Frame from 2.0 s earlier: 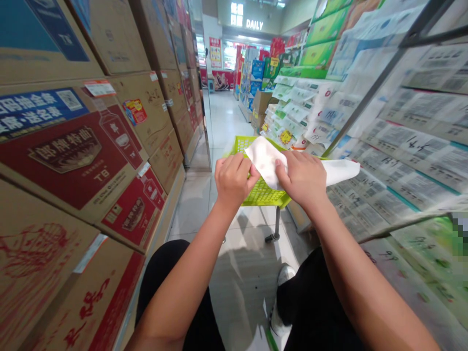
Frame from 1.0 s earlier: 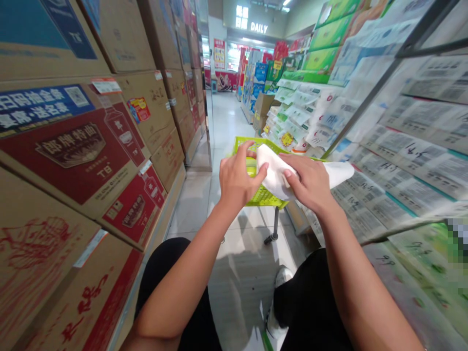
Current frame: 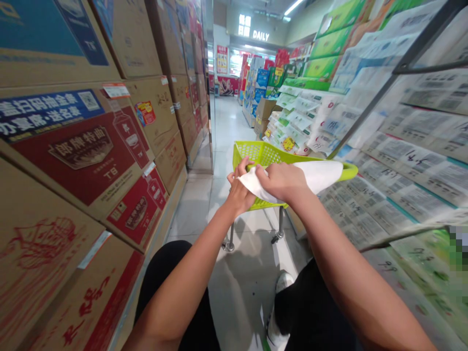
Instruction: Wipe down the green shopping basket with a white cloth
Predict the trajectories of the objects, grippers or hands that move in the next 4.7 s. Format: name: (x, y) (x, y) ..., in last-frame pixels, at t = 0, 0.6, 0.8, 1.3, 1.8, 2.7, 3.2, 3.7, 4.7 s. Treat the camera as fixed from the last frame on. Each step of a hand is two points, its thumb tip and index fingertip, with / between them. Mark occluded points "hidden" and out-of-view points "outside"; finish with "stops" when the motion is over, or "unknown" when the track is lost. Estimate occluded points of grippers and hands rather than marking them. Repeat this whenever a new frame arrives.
lime green shopping basket cart: (269, 171) (268, 180) (265, 178) (258, 180) (257, 181) (263, 178) (265, 181) (272, 179) (273, 180)
white cloth: (306, 177) (315, 188) (316, 182) (321, 184) (339, 192) (284, 198) (289, 198) (277, 197) (281, 200)
left hand: (258, 182)/(258, 167) (250, 182)/(249, 165) (253, 186)/(250, 172) (256, 186)/(256, 178) (284, 188)/(281, 185) (253, 190)/(252, 186) (238, 193)/(226, 194) (239, 197)/(230, 194) (245, 190)/(244, 190)
right hand: (257, 168)/(268, 180) (293, 197)/(312, 204) (304, 186)/(314, 198) (311, 151)/(297, 154) (284, 166)/(280, 162) (272, 190)/(287, 191) (285, 185)/(293, 192) (273, 188)/(277, 189) (256, 194)/(258, 191)

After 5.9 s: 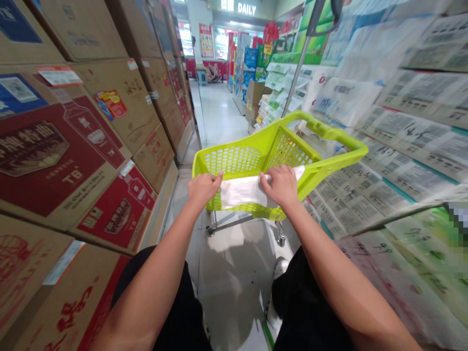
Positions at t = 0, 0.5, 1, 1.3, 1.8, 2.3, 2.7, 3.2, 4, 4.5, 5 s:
white cloth: (256, 189) (271, 188) (260, 192) (271, 186) (280, 185) (245, 192) (255, 190) (274, 185) (250, 191) (270, 186) (275, 185)
right hand: (263, 174)/(268, 179) (273, 174)/(279, 176) (268, 176)/(274, 179) (270, 175)/(278, 176) (285, 167)/(289, 171) (249, 184)/(258, 182) (256, 181)/(264, 178) (278, 170)/(280, 173) (255, 180)/(261, 179) (273, 172)/(277, 174) (280, 169)/(283, 173)

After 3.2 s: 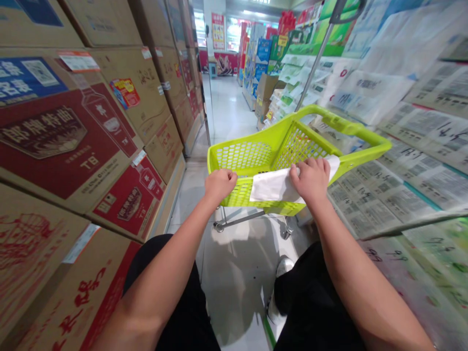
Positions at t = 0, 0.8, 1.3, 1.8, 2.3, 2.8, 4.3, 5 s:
white cloth: (285, 182) (260, 187) (281, 183) (286, 183) (285, 183) (270, 187) (262, 189) (271, 186)
right hand: (291, 167)/(292, 170) (267, 177)/(272, 176) (286, 170)/(289, 172) (293, 166)/(296, 171) (291, 168)/(293, 172) (281, 170)/(282, 175) (270, 177)/(273, 176) (281, 172)/(283, 175)

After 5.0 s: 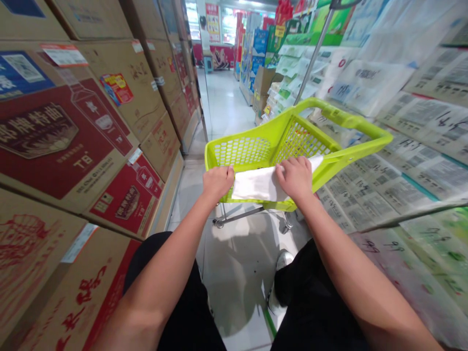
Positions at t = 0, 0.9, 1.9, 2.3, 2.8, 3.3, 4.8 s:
lime green shopping basket cart: (271, 157) (270, 155) (273, 156) (271, 155) (269, 155) (252, 157) (257, 147)
white cloth: (269, 181) (266, 181) (284, 179) (296, 174) (301, 172) (290, 164) (275, 182)
left hand: (230, 167)/(228, 175) (232, 164)/(232, 168) (221, 187)/(221, 171) (224, 188)/(222, 173) (228, 199)/(219, 186) (223, 206)/(217, 195) (239, 195)/(241, 185)
right hand: (279, 166)/(281, 170) (267, 170)/(267, 165) (249, 182)/(254, 179) (273, 170)/(274, 175) (270, 170)/(269, 173) (265, 169)/(262, 161) (241, 192)/(246, 186)

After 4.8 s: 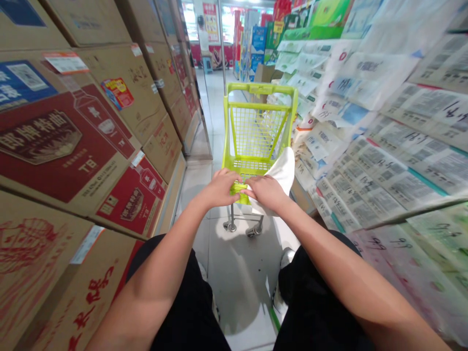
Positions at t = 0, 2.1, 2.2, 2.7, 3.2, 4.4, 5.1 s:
white cloth: (276, 180) (267, 194) (267, 195) (267, 193) (262, 191) (256, 195) (258, 197)
left hand: (241, 194)/(243, 185) (241, 177)/(238, 161) (239, 176)/(236, 163) (239, 174)/(231, 162) (232, 170)/(230, 162) (224, 170)/(224, 161) (225, 170)/(224, 164)
right hand: (242, 191)/(247, 185) (239, 193)/(249, 188) (243, 193)/(253, 190) (243, 194)/(252, 190) (248, 191)/(257, 189) (245, 195)/(253, 193) (248, 197)/(256, 194)

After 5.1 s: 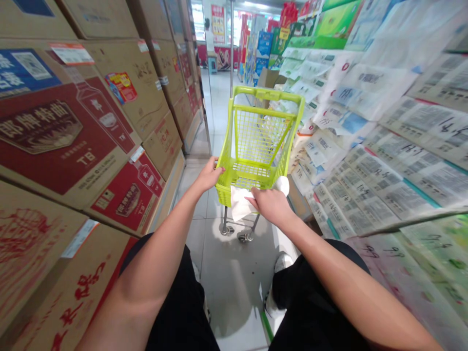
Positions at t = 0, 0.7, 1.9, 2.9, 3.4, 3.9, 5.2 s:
lime green shopping basket cart: (256, 151) (262, 150) (260, 150) (258, 149) (263, 150) (258, 149) (240, 159)
white cloth: (256, 199) (260, 203) (261, 195) (257, 196) (260, 201) (273, 201) (301, 171)
left hand: (224, 170)/(224, 164) (235, 175)/(233, 168) (223, 169)/(221, 160) (225, 169)/(223, 162) unknown
right hand: (246, 198)/(254, 196) (244, 199)/(251, 197) (256, 198)/(259, 196) (253, 198)/(253, 198) (249, 199)/(250, 198) (266, 199)/(274, 197) (312, 194)/(300, 188)

